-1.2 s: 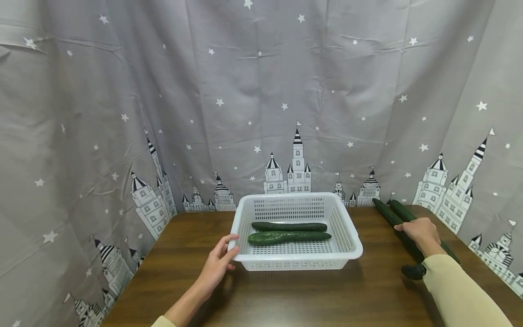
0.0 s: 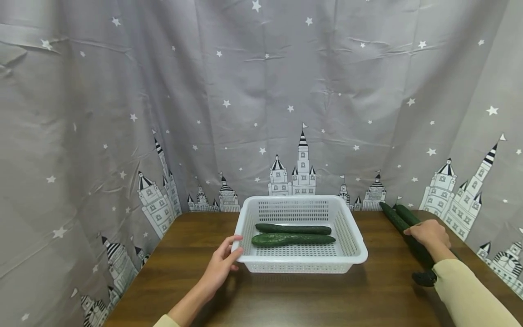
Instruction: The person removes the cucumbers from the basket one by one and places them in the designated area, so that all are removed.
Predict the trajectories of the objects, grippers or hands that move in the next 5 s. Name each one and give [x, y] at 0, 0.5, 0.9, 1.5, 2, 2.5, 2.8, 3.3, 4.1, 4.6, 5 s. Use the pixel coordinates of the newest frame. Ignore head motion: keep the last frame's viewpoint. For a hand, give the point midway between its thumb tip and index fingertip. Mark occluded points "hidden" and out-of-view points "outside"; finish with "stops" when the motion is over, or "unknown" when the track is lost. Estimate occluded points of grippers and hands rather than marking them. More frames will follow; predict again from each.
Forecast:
right hand: [400, 232] [390, 218] [371, 209] [342, 198] [321, 194] [304, 199] [298, 203] [293, 209] [293, 222] [293, 226] [294, 229]

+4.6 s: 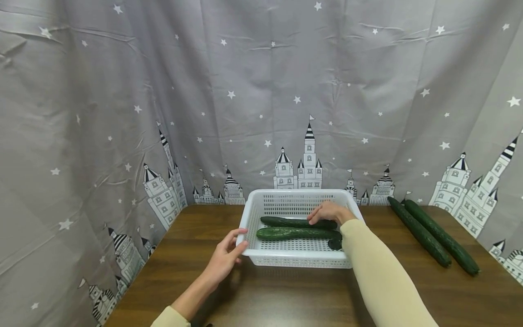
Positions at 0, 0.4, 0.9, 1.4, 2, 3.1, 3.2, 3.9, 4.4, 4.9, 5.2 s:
slender dark green cucumber: [298, 223] [298, 223] [298, 223] [299, 223] [298, 224] [298, 223] [298, 223] [300, 221] [301, 213] [304, 203] [314, 197]
right hand: [298, 221] [299, 223] [298, 224] [298, 223] [298, 223] [297, 224] [297, 224] [297, 220] [297, 212] [302, 202] [311, 195]

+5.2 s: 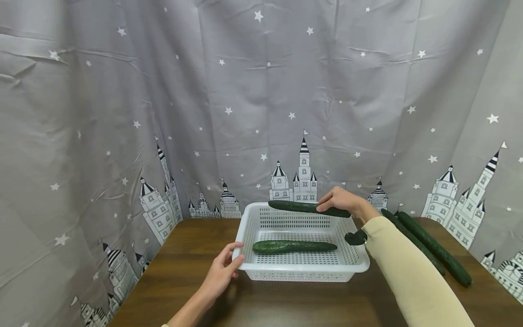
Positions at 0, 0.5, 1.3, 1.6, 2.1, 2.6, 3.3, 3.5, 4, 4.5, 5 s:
slender dark green cucumber: [310, 208] [323, 199] [345, 195] [354, 196] [368, 202] [377, 210] [390, 219] [391, 222] [390, 228] [390, 236] [390, 238]
right hand: [306, 207] [320, 199] [341, 196] [350, 198] [364, 204] [373, 211] [383, 220] [384, 223] [380, 227] [378, 234] [384, 238]

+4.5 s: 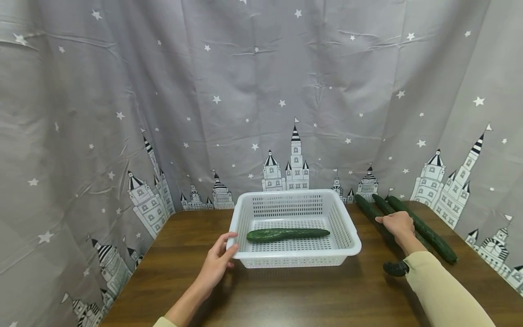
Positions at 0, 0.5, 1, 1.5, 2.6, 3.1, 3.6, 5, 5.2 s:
right hand: [369, 220] [375, 223] [377, 224] [379, 225] [377, 222] [372, 214] [363, 206] [326, 191] [320, 192]

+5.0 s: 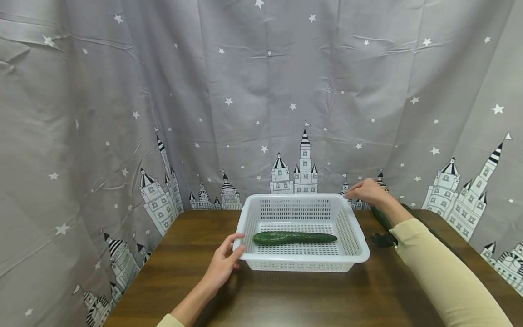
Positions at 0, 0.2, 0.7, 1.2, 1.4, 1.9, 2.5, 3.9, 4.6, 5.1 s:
right hand: [335, 195] [328, 196] [310, 200] [298, 208] [296, 213] [292, 224] [295, 236] [296, 232] stops

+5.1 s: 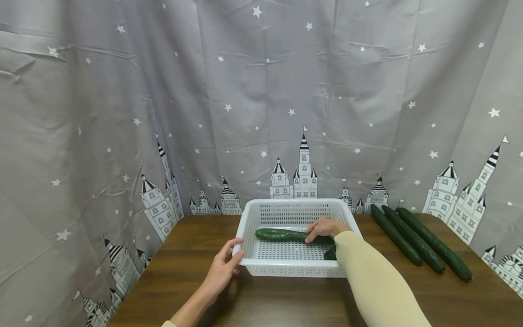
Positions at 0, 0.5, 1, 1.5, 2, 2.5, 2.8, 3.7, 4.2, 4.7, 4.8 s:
glossy green cucumber: [297, 236] [297, 236] [297, 231] [297, 228] [298, 223] [302, 217] [306, 211] [327, 199] [342, 194] [361, 195] [365, 197]
right hand: [295, 236] [296, 237] [295, 232] [294, 227] [295, 222] [299, 216] [303, 210] [323, 198] [338, 196] [358, 198] [360, 200]

